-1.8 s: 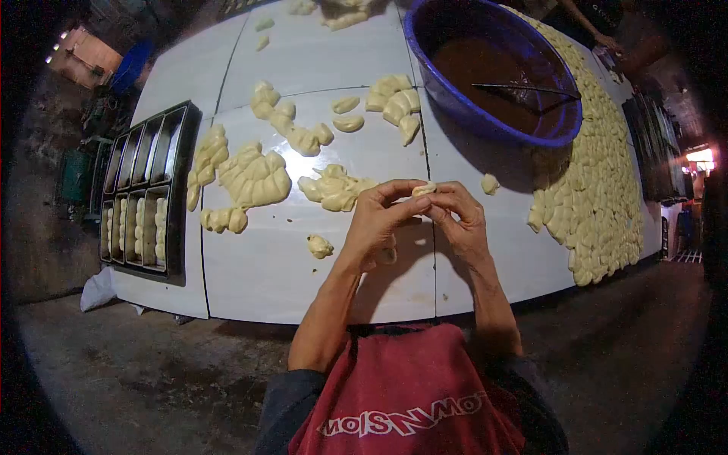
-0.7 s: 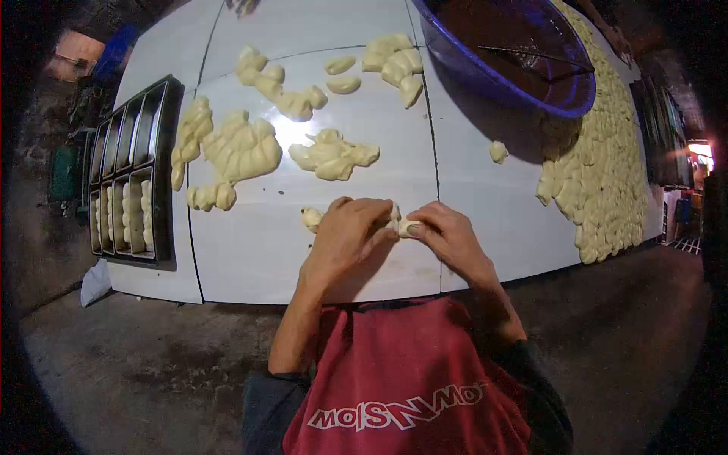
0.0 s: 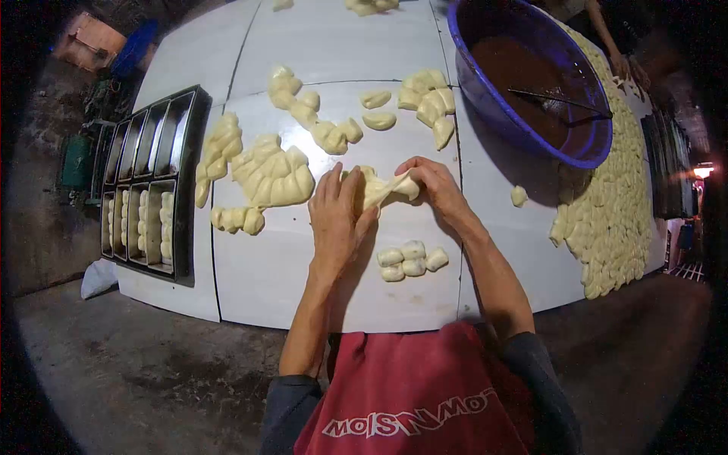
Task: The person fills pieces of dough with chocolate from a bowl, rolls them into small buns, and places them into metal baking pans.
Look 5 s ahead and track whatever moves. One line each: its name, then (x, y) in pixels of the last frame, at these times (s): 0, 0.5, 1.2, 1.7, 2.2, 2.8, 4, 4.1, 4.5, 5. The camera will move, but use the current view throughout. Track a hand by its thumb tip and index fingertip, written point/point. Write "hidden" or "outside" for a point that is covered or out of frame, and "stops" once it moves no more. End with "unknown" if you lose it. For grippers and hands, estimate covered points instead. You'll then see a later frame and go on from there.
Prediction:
small filled dough bun: (404, 185) (397, 188) (459, 199) (519, 208) (520, 130) (519, 158) (450, 210) (452, 210) (443, 223) (433, 235)
left hand: (374, 210)/(357, 169) (384, 203)/(386, 174) (441, 209)/(439, 190) (530, 229)/(495, 158) (495, 208)/(487, 181) (495, 154)/(500, 155) (441, 200)/(449, 187) (447, 206)/(454, 193) (452, 226)/(450, 217) (428, 218)/(429, 212)
right hand: (405, 174)/(398, 176) (390, 190)/(389, 191) (451, 197)/(454, 191) (538, 193)/(527, 192) (519, 134)/(518, 132) (549, 145)/(531, 136) (459, 200)/(460, 189) (458, 196)/(462, 194) (447, 201)/(454, 211) (438, 241)/(439, 225)

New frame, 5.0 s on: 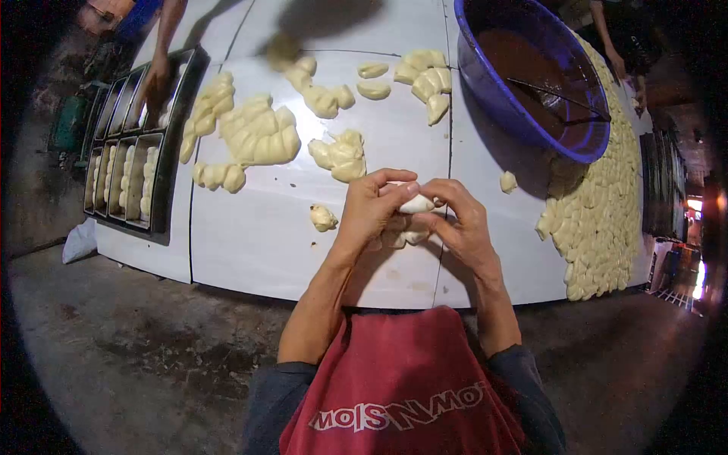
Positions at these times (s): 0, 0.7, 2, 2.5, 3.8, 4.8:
small filled dough bun: (416, 204) (416, 224) (412, 219) (412, 219) hidden hidden
small filled dough bun: hidden hidden (373, 150) (376, 146) (476, 175) (548, 124)
left hand: (412, 186)/(414, 182) (398, 243)/(402, 216) (347, 153)/(339, 144) (364, 161)/(356, 135) (496, 192)/(471, 122) (518, 149)/(517, 148)
right hand: (421, 208)/(423, 192) (423, 245)/(424, 212) (373, 159)/(365, 135) (364, 148)/(365, 146) (491, 171)/(489, 153) (559, 98)/(551, 97)

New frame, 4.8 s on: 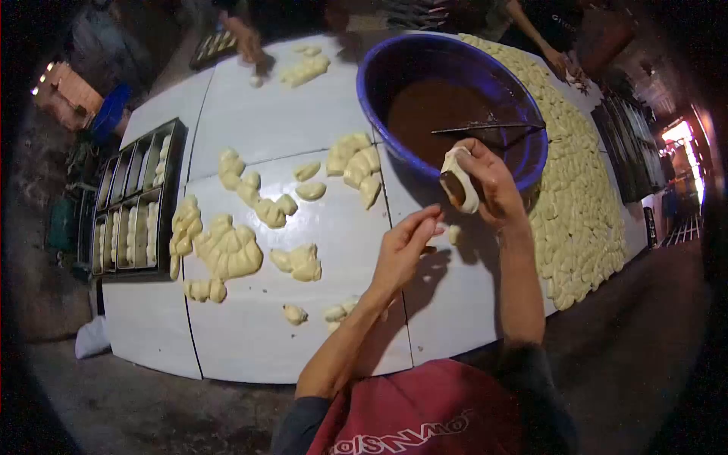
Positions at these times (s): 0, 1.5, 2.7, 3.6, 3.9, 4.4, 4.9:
small filled dough bun: (458, 180) (379, 278) (397, 308) stops
small dough lump: (454, 234) (454, 234) (444, 238) (405, 257) (456, 152) (454, 170) (390, 227)
left hand: (432, 219)/(438, 212) (376, 282)/(385, 274) (379, 304)/(369, 275) (434, 269)/(392, 223) (399, 252)/(392, 229) (428, 215)/(434, 206) (385, 235)/(384, 222)
right hand: (460, 152)/(455, 152) (381, 272)/(389, 268) (442, 238)/(445, 222) (418, 241)/(414, 234) (449, 144)/(451, 144) (457, 146)/(449, 147) (393, 247)/(394, 219)

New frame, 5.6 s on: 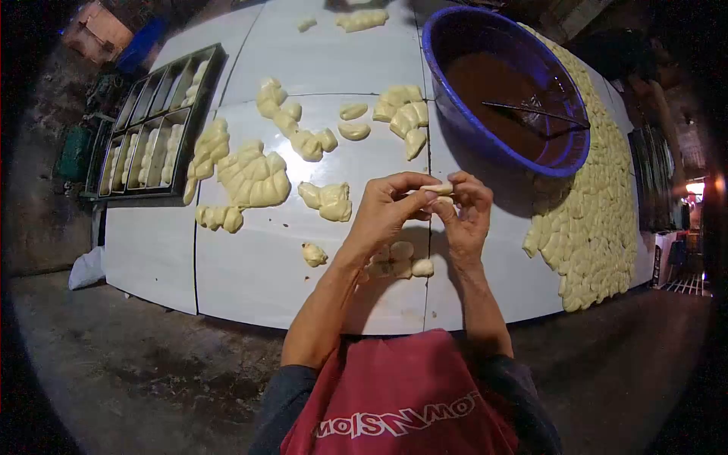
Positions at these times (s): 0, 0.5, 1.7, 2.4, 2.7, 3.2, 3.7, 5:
small filled dough bun: (402, 268) (402, 268) (376, 268) hidden hidden hidden hidden hidden
small filled dough bun: (402, 251) hidden (377, 252) hidden hidden hidden hidden hidden
small filled dough bun: (422, 267) (422, 267) (401, 268) hidden hidden hidden hidden hidden
small dough lump: (438, 190) (432, 217) (400, 253) hidden hidden hidden hidden hidden
cluster of dough buns: (388, 260) (388, 260) (382, 261) (213, 228) (128, 140) (156, 86) (160, 85) (173, 87)
left hand: (432, 194)/(436, 185) (428, 213)/(431, 211) (372, 284)/(376, 234) (220, 247)/(228, 225) (146, 143)/(148, 134) (173, 94)/(167, 98) (166, 92)/(157, 93) (319, 203)/(325, 191)
right hand: (443, 198)/(456, 187) (433, 216)/(443, 201) (393, 284)/(395, 238) (245, 244)/(247, 217) (149, 133)/(150, 121) (170, 73)/(166, 73) (180, 72)/(178, 69) (349, 209)/(352, 208)

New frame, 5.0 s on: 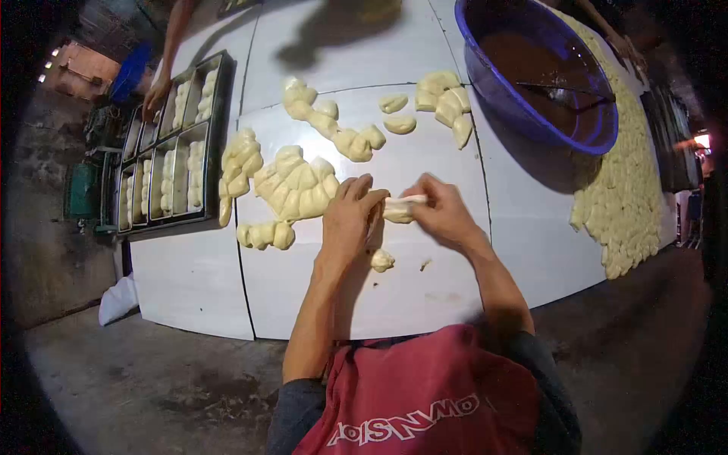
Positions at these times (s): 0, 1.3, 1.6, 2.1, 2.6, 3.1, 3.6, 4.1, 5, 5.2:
small filled dough bun: (403, 208) (508, 217) (479, 222) (492, 234) (437, 258) (550, 158) (526, 106) (541, 118) (427, 222) (437, 213)
left hand: (380, 206)/(384, 192) (444, 219)/(446, 197) (479, 236)/(477, 214) (507, 260)/(487, 188) (385, 235)/(332, 178) (355, 207)/(349, 191) (377, 211)/(374, 201) (471, 179)/(472, 174) (429, 199)/(431, 193) (436, 217)/(438, 206)
right hand: (413, 208)/(416, 206) (524, 217)/(510, 201) (487, 220)/(480, 210) (482, 235)/(484, 216) (432, 269)/(437, 260) (569, 146)/(564, 142) (521, 112)/(520, 113) (554, 86)/(543, 88) (431, 234)/(432, 216) (447, 226)/(451, 210)

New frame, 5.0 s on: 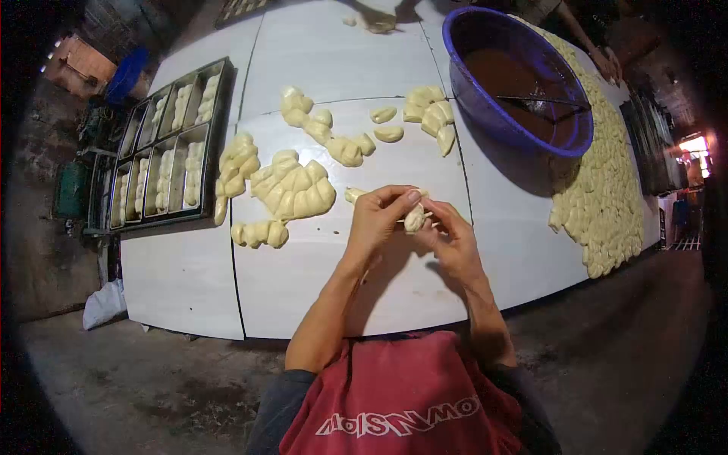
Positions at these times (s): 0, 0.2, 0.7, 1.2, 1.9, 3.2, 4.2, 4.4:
small filled dough bun: (415, 216) (424, 208) (427, 234) (425, 253) stops
pale dough piece: (414, 211) (414, 211) (414, 211) (408, 212) (452, 206) (509, 102) (440, 182) (429, 177)
left hand: (416, 195)/(417, 191) (423, 211)/(424, 203) (422, 233)/(424, 229) (384, 221)/(380, 201) (384, 214)/(381, 186) (476, 197)/(468, 175) (428, 176)/(427, 171) (430, 183)/(424, 172)
right hand: (418, 226)/(419, 211) (433, 220)/(436, 205) (428, 229)/(431, 223) (412, 220)/(414, 197) (461, 193)/(454, 184) (514, 96)/(511, 95) (442, 199)/(453, 164) (437, 188)/(438, 172)

